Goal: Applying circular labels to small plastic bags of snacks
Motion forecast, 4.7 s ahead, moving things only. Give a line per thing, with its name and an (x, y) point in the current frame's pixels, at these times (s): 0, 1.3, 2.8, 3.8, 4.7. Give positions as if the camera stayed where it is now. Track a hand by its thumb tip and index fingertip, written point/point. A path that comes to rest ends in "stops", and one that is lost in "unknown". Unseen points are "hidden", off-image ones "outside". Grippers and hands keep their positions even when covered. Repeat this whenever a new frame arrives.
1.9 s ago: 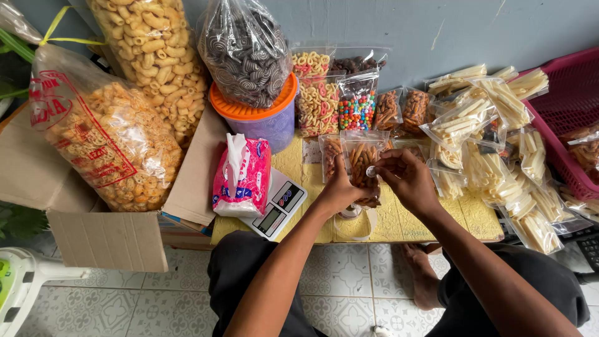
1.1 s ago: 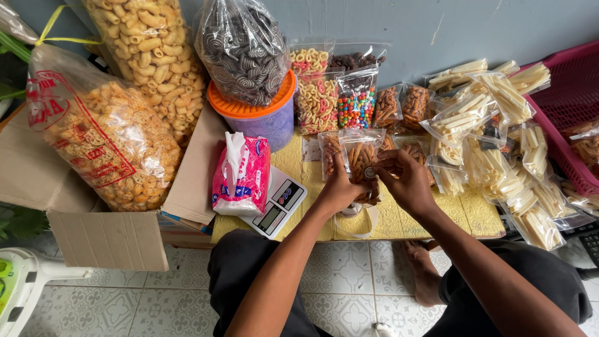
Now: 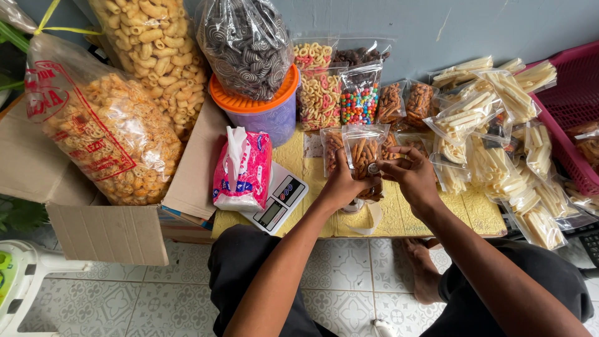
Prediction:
left hand: (379, 180)/(354, 155) (379, 173)/(354, 154) (367, 162)/(352, 145) (368, 160)/(356, 146) (366, 166)/(355, 145)
right hand: (377, 163)/(388, 150) (378, 163)/(391, 151) (381, 158)/(385, 145) (388, 157)/(384, 149) (380, 163)/(386, 146)

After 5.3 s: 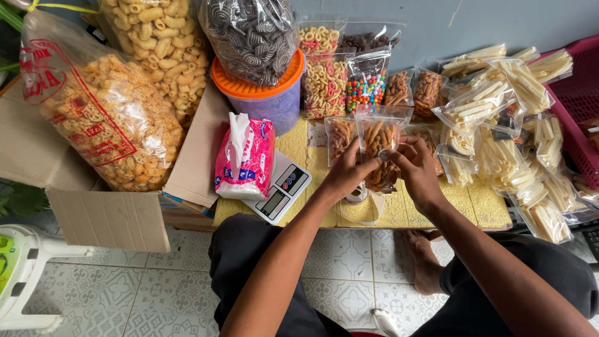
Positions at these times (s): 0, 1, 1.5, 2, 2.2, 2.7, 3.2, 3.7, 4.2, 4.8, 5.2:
clear bag of brown stick snacks: (381, 150) (380, 150) (382, 152) (381, 146) (392, 139) (428, 129) outside outside outside outside hidden
small round label: (384, 154) (384, 153) (387, 155) (383, 150) (401, 139) (500, 102) outside outside outside hidden hidden
left hand: (379, 163)/(368, 138) (373, 153)/(371, 132) (377, 155)/(376, 133) (370, 147)/(359, 137) (397, 168)/(377, 129) (454, 153)/(447, 114) outside outside (503, 131)/(492, 123) (359, 190)/(358, 183) (345, 193)/(348, 189)
right hand: (387, 151)/(394, 140) (381, 161)/(393, 140) (387, 153)/(396, 142) (380, 159)/(400, 135) (392, 148)/(423, 129) (473, 119)/(523, 95) outside outside (501, 123)/(499, 105) (365, 185)/(365, 181) (359, 202)/(358, 196)

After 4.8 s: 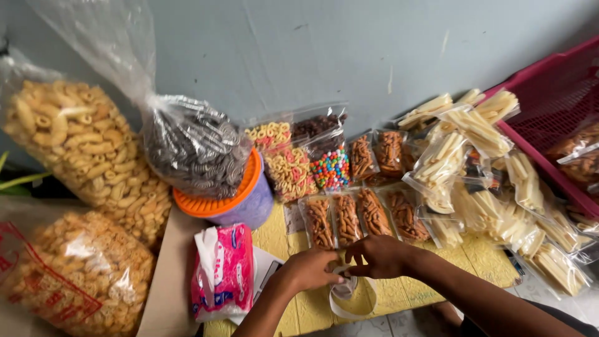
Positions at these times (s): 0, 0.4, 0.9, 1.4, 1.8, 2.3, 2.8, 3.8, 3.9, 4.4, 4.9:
roll of round labels: (343, 284) (337, 285) (337, 279) (340, 279) (339, 279) (336, 276) (333, 276) (322, 271) stops
small round label: hidden hidden hidden hidden hidden (330, 243) (335, 250) (336, 231) (337, 230) (331, 235) (329, 227)
left hand: (342, 282)/(342, 270) (331, 285)/(334, 277) (325, 269)/(328, 258) (325, 266)/(331, 252) (324, 262)/(330, 248) (327, 253)/(327, 238) (325, 254)/(328, 249) (328, 238)/(320, 234) (333, 243)/(323, 230) (325, 237)/(327, 232) (326, 231)/(326, 225)
right hand: (348, 273)/(349, 266) (348, 292)/(346, 282) (340, 275)/(341, 276) (345, 265)/(339, 261) (341, 263)/(341, 262) (336, 253)/(335, 256) (337, 259)/(335, 261) (339, 239)/(336, 243) (341, 236)/(339, 240) (338, 239)/(335, 237) (332, 227)/(334, 221)

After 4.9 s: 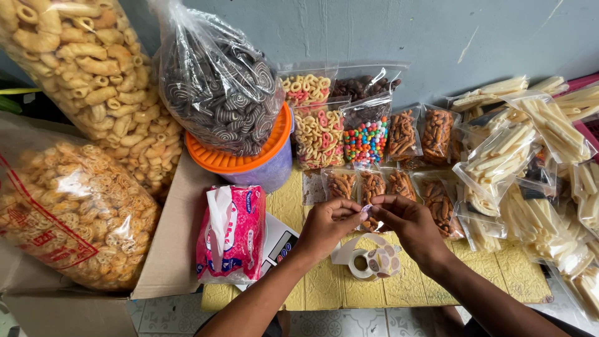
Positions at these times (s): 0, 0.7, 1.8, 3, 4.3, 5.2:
small round label: (366, 211) (370, 205) (367, 222) (367, 225) (373, 220) (379, 227)
clear bag of brown stick snacks: (373, 192) (373, 192) (359, 212) (360, 215) (366, 209) (374, 216)
left hand: (364, 216)/(363, 208) (352, 209)/(331, 192) (372, 247)/(360, 205) (365, 239)/(353, 205) (376, 223)/(369, 198) (374, 219)/(377, 195)
right hand: (370, 212)/(371, 204) (374, 209)/(378, 198) (375, 223)/(378, 211) (374, 230)/(377, 218) (381, 215)/(387, 194) (390, 214)/(397, 211)

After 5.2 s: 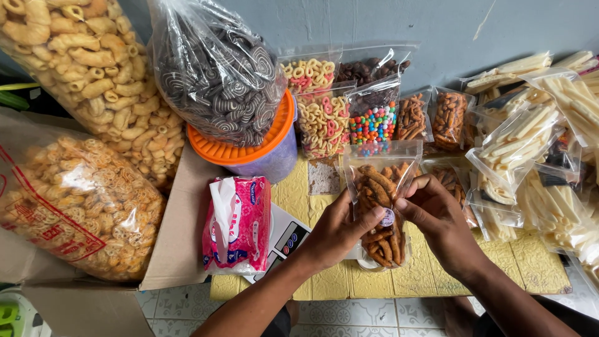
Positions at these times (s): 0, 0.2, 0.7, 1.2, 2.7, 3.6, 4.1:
small round label: (386, 217) (386, 217) (380, 214) (381, 216) (387, 219) (388, 224) (398, 216)
left hand: (380, 210)/(384, 184) (381, 211)/(388, 187) (376, 206)/(355, 155) (381, 209)/(367, 168) (381, 215)/(350, 175) (378, 208)/(361, 171) (388, 224)/(346, 154)
right hand: (398, 204)/(405, 200) (398, 211)/(407, 201) (392, 208)/(391, 206) (399, 205)/(401, 209) (404, 210)/(406, 211) (405, 216)/(408, 217) (414, 209)/(417, 211)

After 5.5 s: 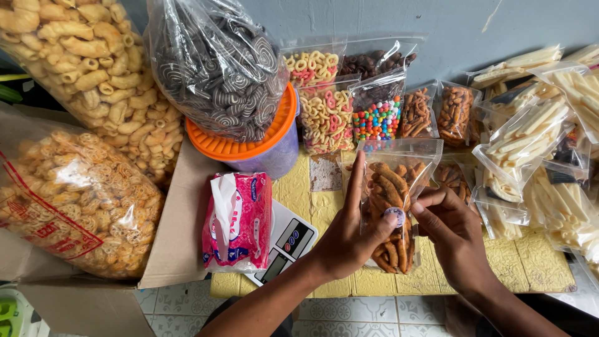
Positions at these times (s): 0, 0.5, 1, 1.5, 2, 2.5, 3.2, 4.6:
clear bag of brown stick snacks: (393, 206) (397, 206) (393, 204) (395, 202) (396, 204) (397, 204) (398, 202) (426, 244)
left hand: (393, 216)/(360, 152) (403, 228)/(364, 154) (396, 228)/(360, 154) (390, 217)/(361, 155) (392, 216)/(366, 156) (395, 220)/(370, 158) (395, 226)/(371, 163) (423, 244)/(424, 236)
right hand: (415, 209)/(417, 213) (418, 214)/(418, 205) (407, 222)/(410, 179) (408, 223)/(410, 179) (413, 218)/(415, 189) (409, 220)/(418, 189) (407, 226)/(419, 191) (449, 241)/(442, 238)

